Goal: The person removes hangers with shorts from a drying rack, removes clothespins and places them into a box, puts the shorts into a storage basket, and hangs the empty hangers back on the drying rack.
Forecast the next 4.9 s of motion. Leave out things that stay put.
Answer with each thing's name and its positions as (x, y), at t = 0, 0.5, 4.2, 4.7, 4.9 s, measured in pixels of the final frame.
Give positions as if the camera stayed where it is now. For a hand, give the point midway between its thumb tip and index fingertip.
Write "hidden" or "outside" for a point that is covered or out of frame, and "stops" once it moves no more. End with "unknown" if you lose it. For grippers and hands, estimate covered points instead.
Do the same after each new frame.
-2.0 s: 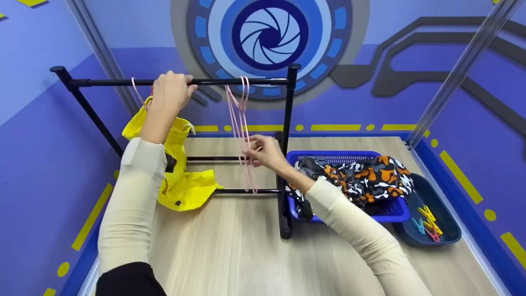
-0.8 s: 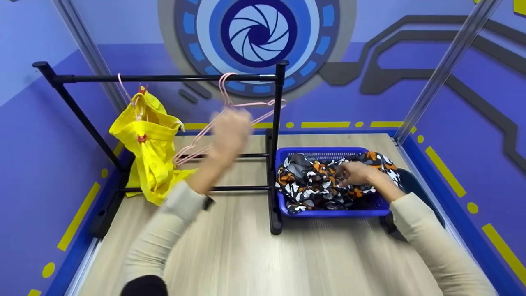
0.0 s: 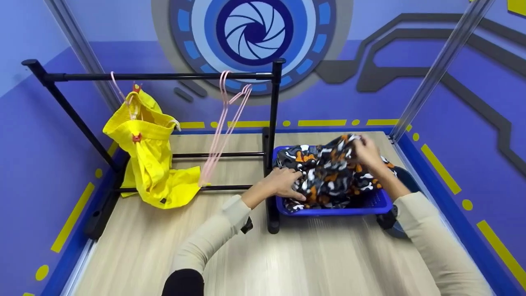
orange camouflage shorts: (330, 174) (339, 168) (318, 184) stops
left hand: (306, 190) (307, 171) unknown
right hand: (354, 141) (363, 126) (333, 186) stops

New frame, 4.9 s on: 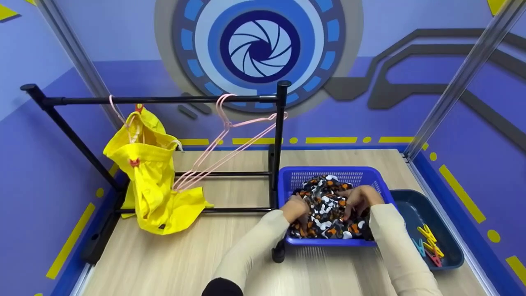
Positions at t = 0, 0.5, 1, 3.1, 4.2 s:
orange camouflage shorts: (326, 209) (325, 208) (322, 208) (321, 210) (341, 210)
yellow shorts: (150, 174) (150, 174) (150, 174) (188, 181) (196, 185)
pink hanger: (124, 123) (124, 123) (124, 123) (168, 129) (181, 138)
red clothespin: (135, 163) (135, 163) (135, 163) (198, 157) (224, 153)
red clothespin: (139, 108) (139, 108) (139, 108) (149, 107) (137, 125)
right hand: (344, 208) (344, 209) (344, 209) (341, 203) (227, 167)

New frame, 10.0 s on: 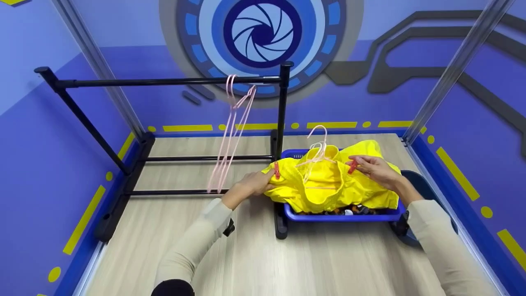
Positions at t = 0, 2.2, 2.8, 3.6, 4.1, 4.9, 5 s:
pink hanger: (321, 163) (319, 162) (321, 166) (328, 172) stops
red clothespin: (353, 166) (418, 212) stops
red clothespin: (277, 170) (277, 170) (277, 170) (278, 178) (279, 178) (283, 165) (288, 165)
left hand: (279, 184) (279, 183) (274, 188) (273, 190) (271, 192) stops
right hand: (354, 161) (420, 208) (359, 169) (278, 179) (278, 184) (281, 171) (283, 169)

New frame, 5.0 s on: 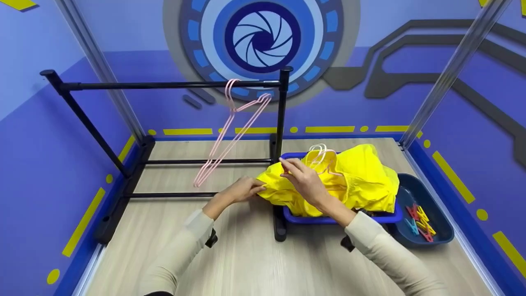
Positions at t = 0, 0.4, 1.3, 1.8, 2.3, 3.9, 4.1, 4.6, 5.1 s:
yellow shorts: (337, 182) (329, 185) (331, 183) (331, 182) (332, 183) (323, 179) (322, 179) (327, 179) (327, 183)
pink hanger: (329, 173) (314, 176) (324, 176) (322, 176) (323, 175) (326, 162) (326, 160) (343, 139) (338, 158)
red clothespin: (287, 168) (320, 154) (413, 186) hidden hidden hidden hidden (414, 220) (414, 220)
left hand: (267, 194) (267, 194) (268, 193) (269, 193) (285, 183) (292, 177) (291, 173) (304, 157) (305, 166)
right hand: (282, 172) (312, 149) (417, 195) (415, 208) (359, 170) (373, 162) (371, 163) (366, 171) (348, 190)

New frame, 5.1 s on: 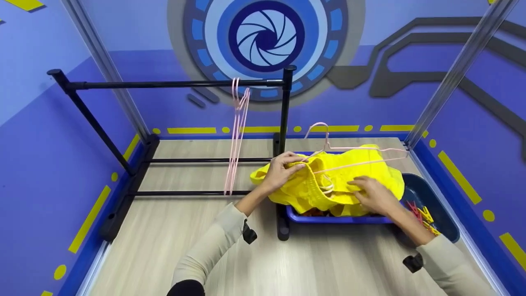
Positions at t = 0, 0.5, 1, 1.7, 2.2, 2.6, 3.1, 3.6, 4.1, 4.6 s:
pink hanger: (341, 157) (346, 171) (366, 165) (393, 161) (374, 167) (362, 173) (330, 188) (317, 188) (286, 158) (270, 135)
left hand: (308, 166) (315, 174) (297, 173) (298, 160) (310, 192) (296, 200) (248, 123) (185, 87) (178, 89) (178, 91)
right hand: (351, 189) (357, 170) (382, 162) (407, 166) (383, 177) (367, 187) (336, 192) (318, 188) (286, 160) (270, 136)

